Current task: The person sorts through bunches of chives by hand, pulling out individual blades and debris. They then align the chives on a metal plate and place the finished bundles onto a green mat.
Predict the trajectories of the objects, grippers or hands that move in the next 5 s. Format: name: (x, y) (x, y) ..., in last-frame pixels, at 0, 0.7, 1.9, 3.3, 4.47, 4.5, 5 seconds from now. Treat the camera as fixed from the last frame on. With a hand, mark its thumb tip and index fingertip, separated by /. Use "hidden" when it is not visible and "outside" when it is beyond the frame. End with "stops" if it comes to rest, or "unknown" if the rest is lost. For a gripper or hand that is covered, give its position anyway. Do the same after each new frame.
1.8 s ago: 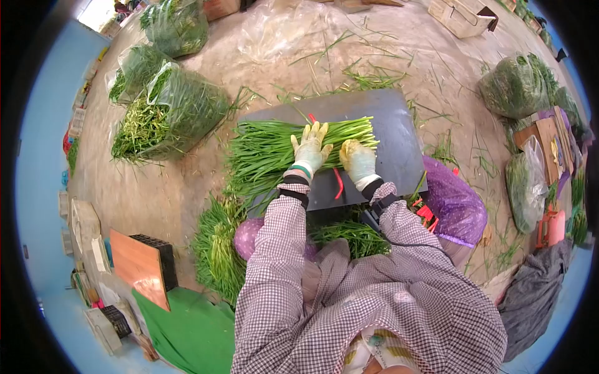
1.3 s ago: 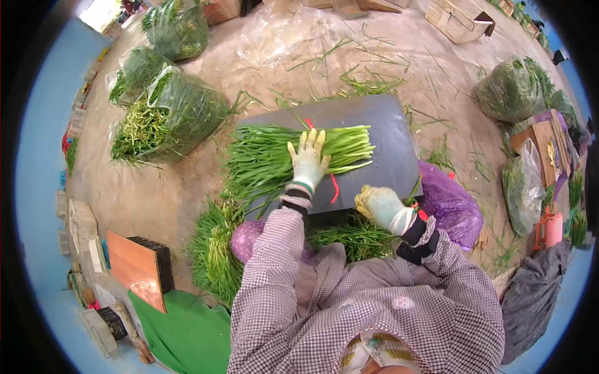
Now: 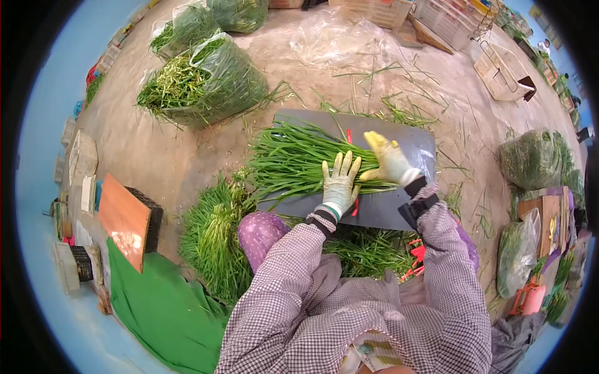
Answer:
bunch of green chives: hidden hidden (203, 251) (204, 267) (148, 257) (152, 247) (299, 202)
left hand: (357, 186)/(359, 158) (357, 212)/(360, 195) (227, 255)/(215, 251) (223, 259)/(224, 258) (210, 285)/(216, 263) (220, 281)/(228, 258) (342, 260)/(346, 234)
right hand: (364, 173)/(369, 133) (361, 174)/(354, 144) (260, 200)/(242, 173) (231, 264)/(216, 240) (196, 274)/(176, 252) (197, 271)/(172, 248) (341, 298)/(342, 276)

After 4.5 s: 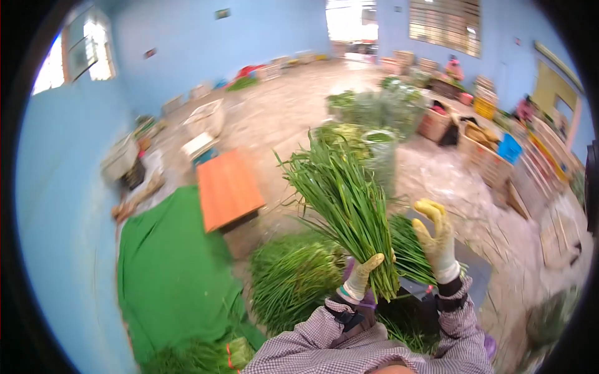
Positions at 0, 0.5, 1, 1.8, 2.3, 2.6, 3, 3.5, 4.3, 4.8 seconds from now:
bunch of green chives: (348, 211) (445, 236) (478, 256) (493, 281) (489, 312) (483, 324) (480, 330) (475, 337) (479, 305) (426, 286)
left hand: (381, 256)/(388, 250) (441, 283)/(445, 274) (458, 317)/(466, 299) (450, 330)/(458, 317) (432, 339)/(451, 313) (431, 345)/(454, 306) (448, 321)/(450, 318) (418, 324)/(420, 315) (476, 323)/(482, 319) (413, 224)/(416, 229)
right hand: (414, 226)/(420, 206) (431, 306)/(443, 288) (487, 278)/(484, 270) (496, 305)/(506, 286) (513, 297)/(510, 290) (496, 315)/(499, 304) (500, 326)/(510, 316) (500, 333)/(504, 324) (488, 324)/(488, 295) (459, 330)/(437, 318)

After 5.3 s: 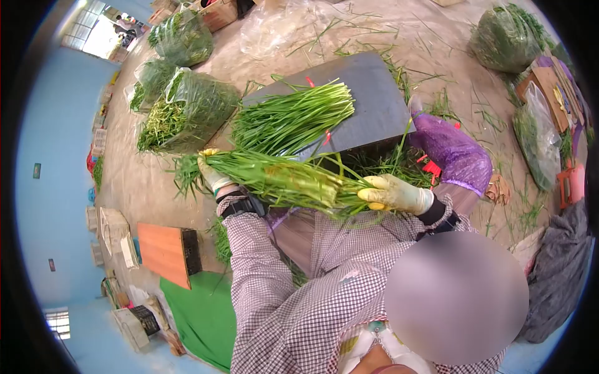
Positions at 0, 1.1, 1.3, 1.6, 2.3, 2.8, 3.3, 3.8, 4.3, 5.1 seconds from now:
bunch of green chives: (267, 176) (251, 155) (253, 154) (255, 144) (244, 142) (244, 139) (237, 142) (250, 135) (254, 141) (249, 146)
left hand: (200, 152)/(207, 151) (181, 155)/(188, 149) (178, 163)/(185, 158) (181, 158)/(188, 152) (176, 168)/(184, 158) (174, 176)/(181, 166) (172, 180)/(178, 170) (185, 165)/(192, 154) (187, 173)/(193, 164) (181, 174)/(186, 166)
right hand: (366, 208)/(360, 199) (355, 143)/(348, 132) (389, 139)/(380, 142) (345, 168)/(335, 155) (344, 156)/(339, 166) (380, 131)/(368, 130) (357, 198)/(360, 179) (316, 135)/(303, 127) (384, 125)/(381, 138) (364, 198)/(363, 188)

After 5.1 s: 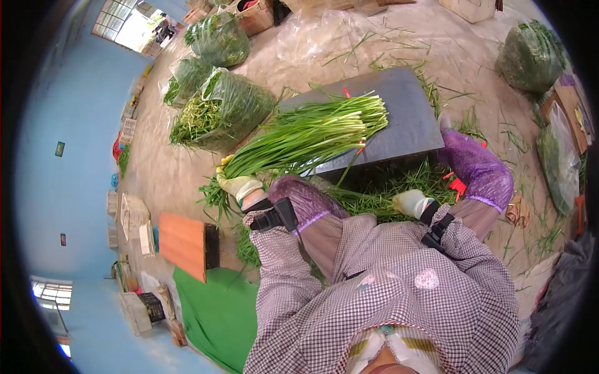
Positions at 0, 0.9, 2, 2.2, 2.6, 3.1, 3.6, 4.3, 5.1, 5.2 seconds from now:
bunch of green chives: (285, 148) (291, 177) (278, 195) (279, 197) (279, 196) (281, 200) (281, 201) (292, 200) (290, 201) (292, 205)
left hand: (216, 168)/(221, 160) (222, 184)/(229, 189) (221, 198)/(226, 197) (221, 205)/(227, 207) (224, 200)/(227, 197) (224, 206)/(225, 198) (224, 208)/(225, 201) (231, 206)/(234, 206) stops
right hand: (391, 209)/(390, 199) (367, 171)/(367, 167) (346, 163)/(339, 170) (417, 141)/(409, 146) (324, 196)/(319, 192) (354, 164)/(348, 154) (376, 190)/(378, 189) (340, 186)/(335, 183) (351, 179)/(351, 176) (371, 176)/(373, 175)

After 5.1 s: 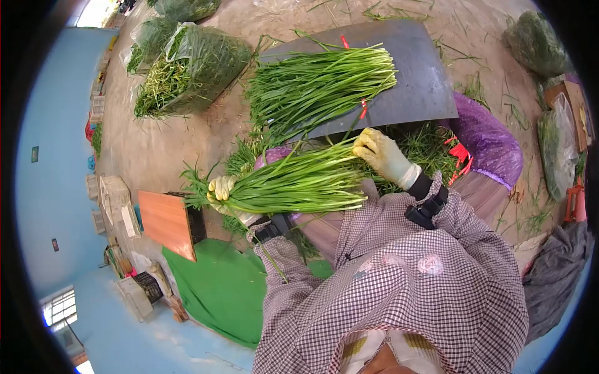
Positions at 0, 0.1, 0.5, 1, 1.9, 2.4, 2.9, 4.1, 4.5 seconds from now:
right hand: (359, 153)/(358, 149) (381, 148)/(382, 145) (348, 167)/(342, 160) (385, 160)/(390, 158) (391, 161)/(393, 155) (357, 151)/(361, 150) (345, 161)/(342, 162) (339, 161)/(329, 154) (387, 126)/(383, 138)

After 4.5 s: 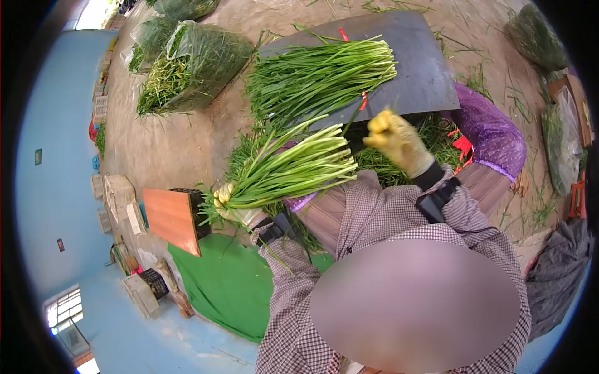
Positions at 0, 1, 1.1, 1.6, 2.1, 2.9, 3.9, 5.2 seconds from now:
right hand: (386, 116)/(382, 129) (366, 150)/(361, 136) (344, 143)/(336, 140) (336, 137)/(327, 131) (399, 144)/(402, 134) (389, 146)/(390, 137) (330, 146)/(323, 150) (336, 141)/(339, 134)

